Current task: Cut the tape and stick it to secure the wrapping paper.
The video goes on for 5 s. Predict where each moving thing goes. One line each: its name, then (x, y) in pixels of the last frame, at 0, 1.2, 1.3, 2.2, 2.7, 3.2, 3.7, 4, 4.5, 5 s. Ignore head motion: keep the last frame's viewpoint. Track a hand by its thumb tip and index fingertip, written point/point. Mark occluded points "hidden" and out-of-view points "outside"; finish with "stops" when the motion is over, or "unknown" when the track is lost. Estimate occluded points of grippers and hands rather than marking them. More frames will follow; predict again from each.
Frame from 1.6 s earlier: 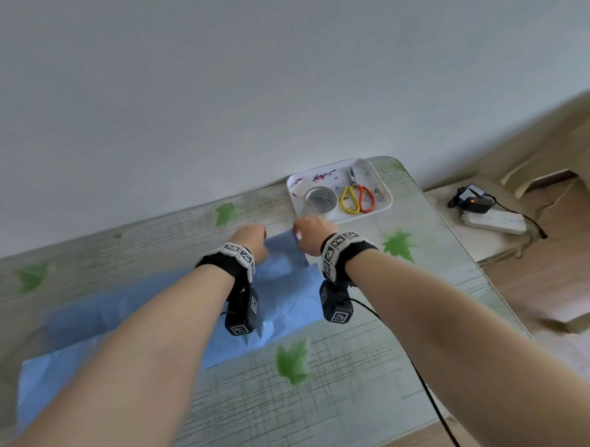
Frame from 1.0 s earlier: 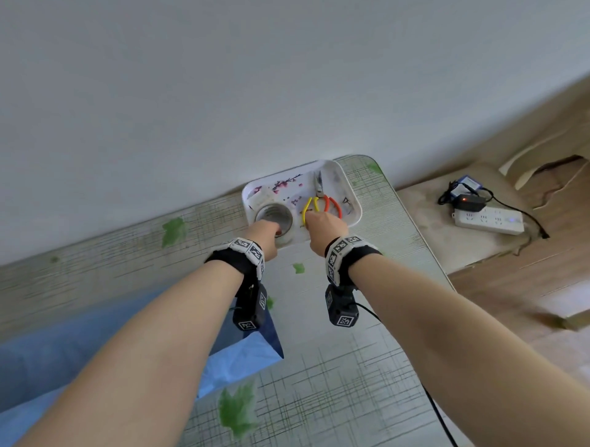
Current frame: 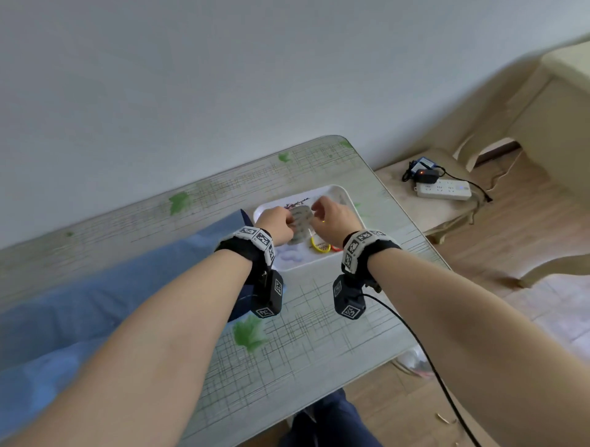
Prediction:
roll of clear tape: (300, 222) (280, 228) (287, 233) (296, 253) (287, 249) (295, 257) (292, 257) (293, 259) (290, 262) (295, 242)
left hand: (286, 229)/(287, 232) (266, 244)/(266, 246) (285, 252)/(275, 248) (288, 230)/(292, 229) (282, 232)/(287, 229) (288, 232)/(291, 228) (286, 232)/(288, 233) (280, 232)/(281, 237) (279, 232)/(281, 239) (281, 223)/(285, 228)
right hand: (315, 214)/(316, 209) (310, 217)/(309, 223) (316, 212)/(315, 217) (297, 231)/(295, 233) (298, 233)/(289, 224) (291, 235)/(299, 242) (291, 234)/(299, 241) (291, 238)/(296, 241) (295, 239)/(302, 246) (292, 233)/(301, 204)

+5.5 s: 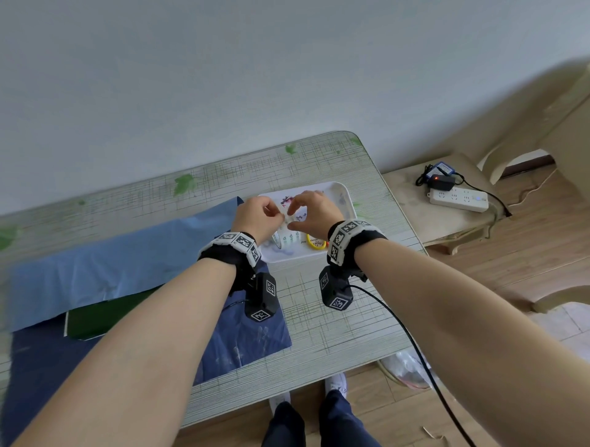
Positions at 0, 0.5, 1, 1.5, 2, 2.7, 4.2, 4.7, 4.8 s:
roll of clear tape: (288, 236) (272, 238) (285, 230) (292, 221) (279, 215) (280, 211) (258, 244) (264, 241) (268, 241)
red and yellow scissors: (317, 241) (317, 241) (317, 241) (317, 241) (317, 241) (310, 190) (290, 227) (304, 229) (310, 229)
left hand: (279, 215)/(279, 216) (263, 216)/(267, 216) (271, 203)/(274, 209) (282, 194)/(283, 199) (268, 179)/(272, 184) (269, 179)/(272, 185) (248, 212)/(251, 217) (253, 221)/(252, 224) (259, 222)/(256, 226)
right hand: (289, 225)/(291, 214) (275, 214)/(272, 213) (284, 209)/(286, 206) (296, 196)/(305, 211) (312, 172)/(314, 168) (316, 200)/(324, 203) (283, 236)/(306, 217) (311, 232)/(327, 223) (320, 236)/(327, 236)

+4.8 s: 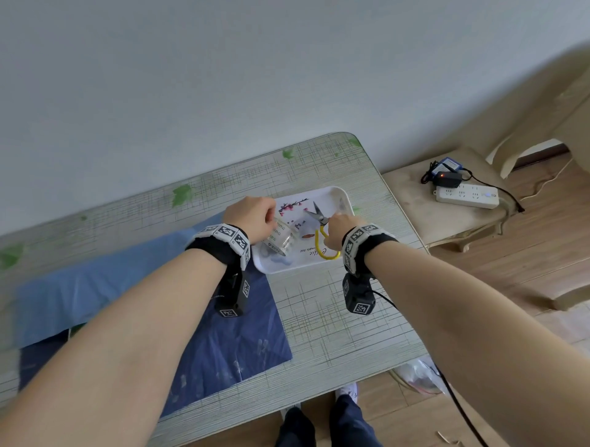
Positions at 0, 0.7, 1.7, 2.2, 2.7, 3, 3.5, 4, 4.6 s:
roll of clear tape: (280, 237) (297, 241) (283, 246) (204, 263) (75, 307) (51, 315) (338, 158) stops
red and yellow scissors: (324, 226) (373, 153) stops
cut strip of clear tape: hidden hidden hidden hidden hidden hidden (66, 318) (107, 348) (94, 330)
left hand: (272, 218)/(269, 221) (288, 215)/(290, 198) (272, 239)/(248, 213) (200, 254)/(172, 230) (62, 312)/(42, 273) (48, 322)/(26, 285) (77, 343)/(70, 324) (105, 354)/(97, 339) (98, 355)/(90, 328)
right hand: (332, 233)/(338, 234) (296, 220)/(298, 221) (283, 231)/(289, 228) (211, 249)/(218, 248) (125, 283)/(127, 283) (108, 298)/(104, 277) (73, 320)/(76, 310) (115, 341)/(114, 342) (113, 354)/(111, 320)

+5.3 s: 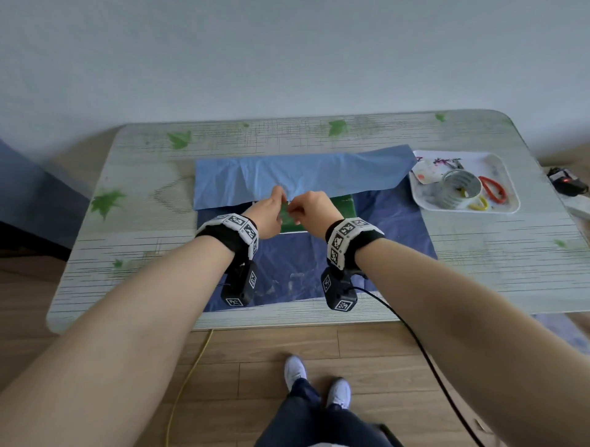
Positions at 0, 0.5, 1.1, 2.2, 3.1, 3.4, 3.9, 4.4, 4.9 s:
blue wrapping paper: (300, 241) (300, 241) (264, 161) (263, 167) (268, 198) (260, 213) (243, 238) (263, 276) (251, 291)
cut strip of clear tape: (287, 199) (287, 160) (269, 170) hidden hidden hidden hidden hidden hidden
left hand: (276, 215)/(279, 200) (262, 225)/(266, 191) (247, 215)/(251, 189) (231, 162)/(231, 163) (249, 199)/(248, 196) (233, 212)/(229, 212) (219, 238)/(219, 217) (234, 269)/(237, 242) (240, 278)/(237, 260)
right hand: (298, 210)/(290, 213) (293, 174)/(288, 159) (281, 193)/(271, 166) (289, 179)/(285, 145) (293, 191)/(286, 156) (285, 211)/(275, 175) (278, 228)/(256, 183) (295, 271)/(261, 211) (272, 265)/(248, 222)

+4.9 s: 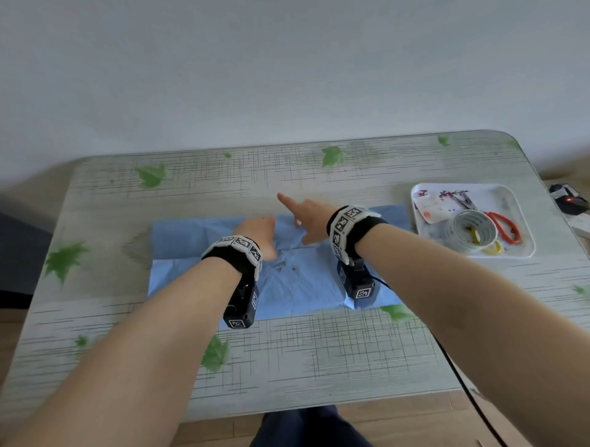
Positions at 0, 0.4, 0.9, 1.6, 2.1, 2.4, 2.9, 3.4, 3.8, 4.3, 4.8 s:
blue wrapping paper: (286, 263) (298, 236) (314, 219) (292, 212) (282, 201) (263, 199) (256, 208) (261, 202) (281, 202) (302, 202) (309, 206)
cut strip of clear tape: hidden hidden hidden hidden hidden hidden hidden hidden (257, 154) (265, 183) (282, 186)
left hand: (272, 247)/(268, 228) (278, 243)/(277, 235) (293, 230)/(292, 223) (269, 234)/(265, 226) (259, 198)/(258, 197) (246, 197)/(243, 185) (235, 202)/(226, 200) (229, 211)/(228, 207) (241, 213)/(252, 202) (260, 220)/(278, 198) (276, 217)/(294, 200)
right hand: (305, 236)/(281, 188) (312, 214)/(293, 172) (325, 220)/(308, 158) (297, 208)/(270, 163) (278, 186)/(273, 143) (240, 179)/(257, 150) (259, 204)/(246, 157) (271, 196)/(255, 148) (258, 164)/(259, 144) (267, 177)/(268, 181) (286, 185)/(290, 187)

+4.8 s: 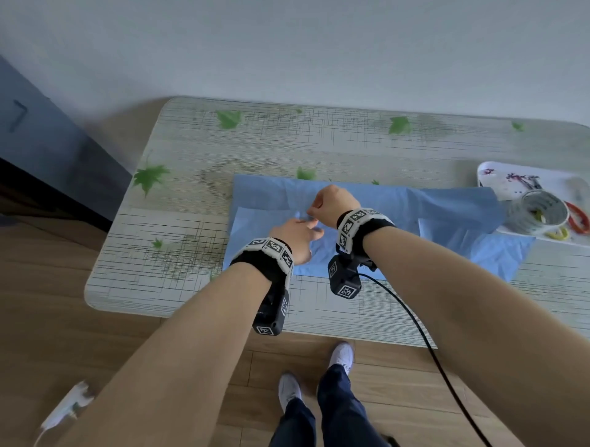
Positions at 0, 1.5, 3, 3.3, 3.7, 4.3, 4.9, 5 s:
blue wrapping paper: (336, 232) (362, 236) (405, 246) (417, 249) (460, 250) (479, 282) (498, 251) (497, 242)
cut strip of clear tape: (309, 212) (327, 210) hidden hidden hidden hidden hidden hidden
left hand: (304, 243)/(320, 225) (322, 233)/(323, 220) (361, 224)/(369, 208) (378, 223)/(383, 212) (414, 225)/(407, 208) (471, 279)/(462, 252) (488, 254)/(483, 230) (485, 246)/(477, 221)
right hand: (313, 211)/(316, 212) (331, 207)/(328, 210) (388, 213)/(379, 215) (408, 219)/(390, 215) (475, 216)/(454, 216) (502, 260)/(493, 258) (539, 238)/(538, 230) (547, 231)/(547, 222)

